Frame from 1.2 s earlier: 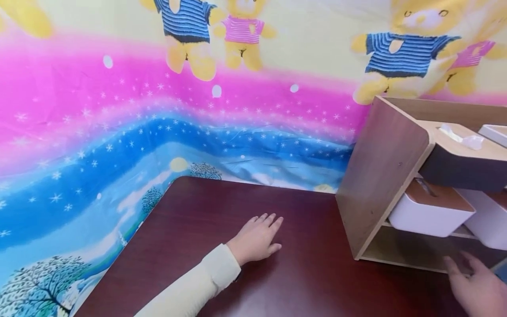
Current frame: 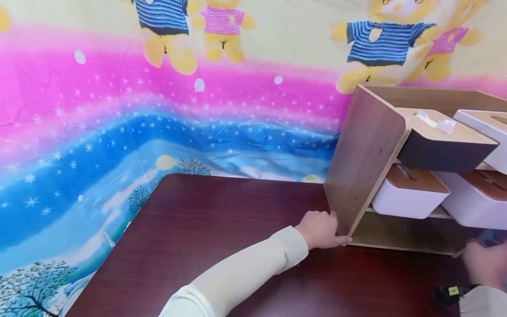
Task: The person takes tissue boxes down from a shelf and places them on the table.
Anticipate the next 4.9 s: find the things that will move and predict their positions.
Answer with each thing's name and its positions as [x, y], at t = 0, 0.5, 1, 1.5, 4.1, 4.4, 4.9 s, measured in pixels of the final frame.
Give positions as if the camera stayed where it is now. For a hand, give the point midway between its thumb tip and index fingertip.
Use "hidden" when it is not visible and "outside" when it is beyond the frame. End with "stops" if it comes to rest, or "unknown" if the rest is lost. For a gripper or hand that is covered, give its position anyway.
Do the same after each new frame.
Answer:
wooden shelf unit: [412, 172] [414, 173] [415, 173] [416, 174] [389, 172] [382, 173] [369, 172]
left hand: [343, 233] [357, 226] [360, 222] [360, 226] [320, 225] [312, 224] [299, 225]
right hand: [496, 234] [493, 236] [490, 233] [498, 237] [448, 228] [437, 231] [421, 226]

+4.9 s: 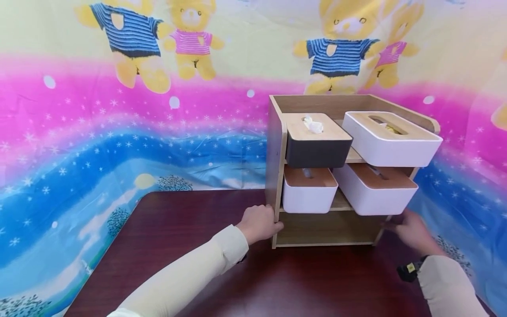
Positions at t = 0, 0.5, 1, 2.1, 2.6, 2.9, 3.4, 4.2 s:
wooden shelf unit: [334, 172] [323, 172] [312, 172] [279, 173] [267, 173] [262, 172] stops
left hand: [278, 227] [266, 223] [256, 224] [225, 224] [214, 228] [210, 227] [206, 227] [200, 215]
right hand: [387, 216] [376, 214] [366, 214] [332, 211] [321, 210] [316, 209] stops

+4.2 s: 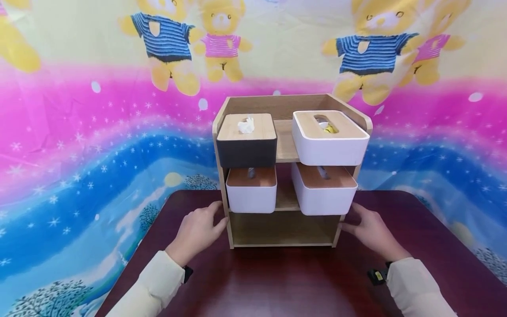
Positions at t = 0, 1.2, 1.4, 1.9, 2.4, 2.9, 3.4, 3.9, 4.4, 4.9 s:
large white tissue box with light wooden lid: [330, 137] [330, 137] [330, 137] [330, 137] [330, 137] [322, 132] [322, 133] [322, 132] [315, 129] [305, 129]
left hand: [227, 214] [236, 220] [236, 224] stops
right hand: [344, 213] [367, 176] [370, 167] [369, 149] [365, 147] [364, 148] [361, 147] [360, 148] [361, 144] [355, 146]

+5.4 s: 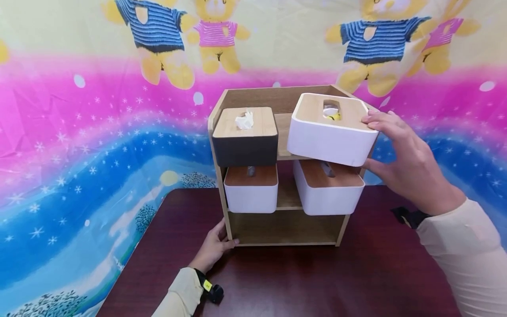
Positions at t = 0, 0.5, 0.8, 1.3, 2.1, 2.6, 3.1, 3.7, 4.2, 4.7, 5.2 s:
large white tissue box with light wooden lid: [333, 129] [331, 122] [331, 116] [341, 104] [398, 87] [428, 84] [439, 89] [449, 90] [453, 92] [455, 97] [451, 107]
right hand: [370, 145] [371, 139] [370, 133] [377, 123] [391, 108] [400, 102] [411, 103] [425, 102] [430, 107] [431, 116] [425, 125]

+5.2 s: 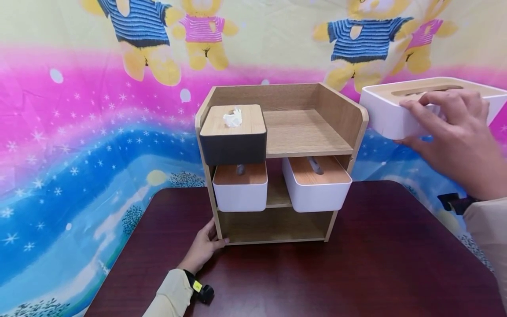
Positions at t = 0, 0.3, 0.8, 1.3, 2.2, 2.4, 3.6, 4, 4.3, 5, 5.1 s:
large white tissue box with light wooden lid: [433, 107] [432, 111] [430, 117] [426, 125] [420, 138] [418, 143] [413, 157] [409, 161] [407, 164] [402, 171] [401, 172]
right hand: [408, 123] [407, 128] [407, 135] [405, 142] [401, 157] [400, 162] [394, 175] [390, 178] [388, 182] [383, 187] [383, 188]

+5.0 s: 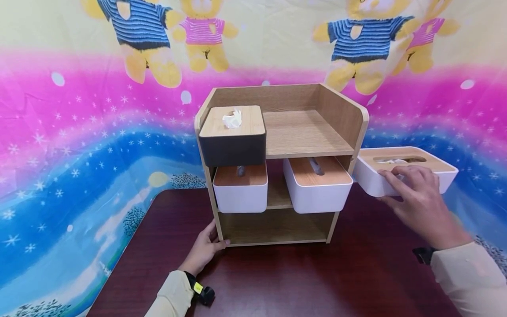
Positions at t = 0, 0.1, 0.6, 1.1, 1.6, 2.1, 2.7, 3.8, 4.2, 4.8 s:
large white tissue box with light wooden lid: [403, 171] [403, 173] [401, 176] [400, 180] [394, 188] [391, 194] [387, 199] [381, 209] [379, 210] [376, 212]
right hand: [384, 188] [384, 189] [383, 192] [383, 197] [377, 202] [374, 207] [370, 210] [364, 216] [362, 215] [361, 219]

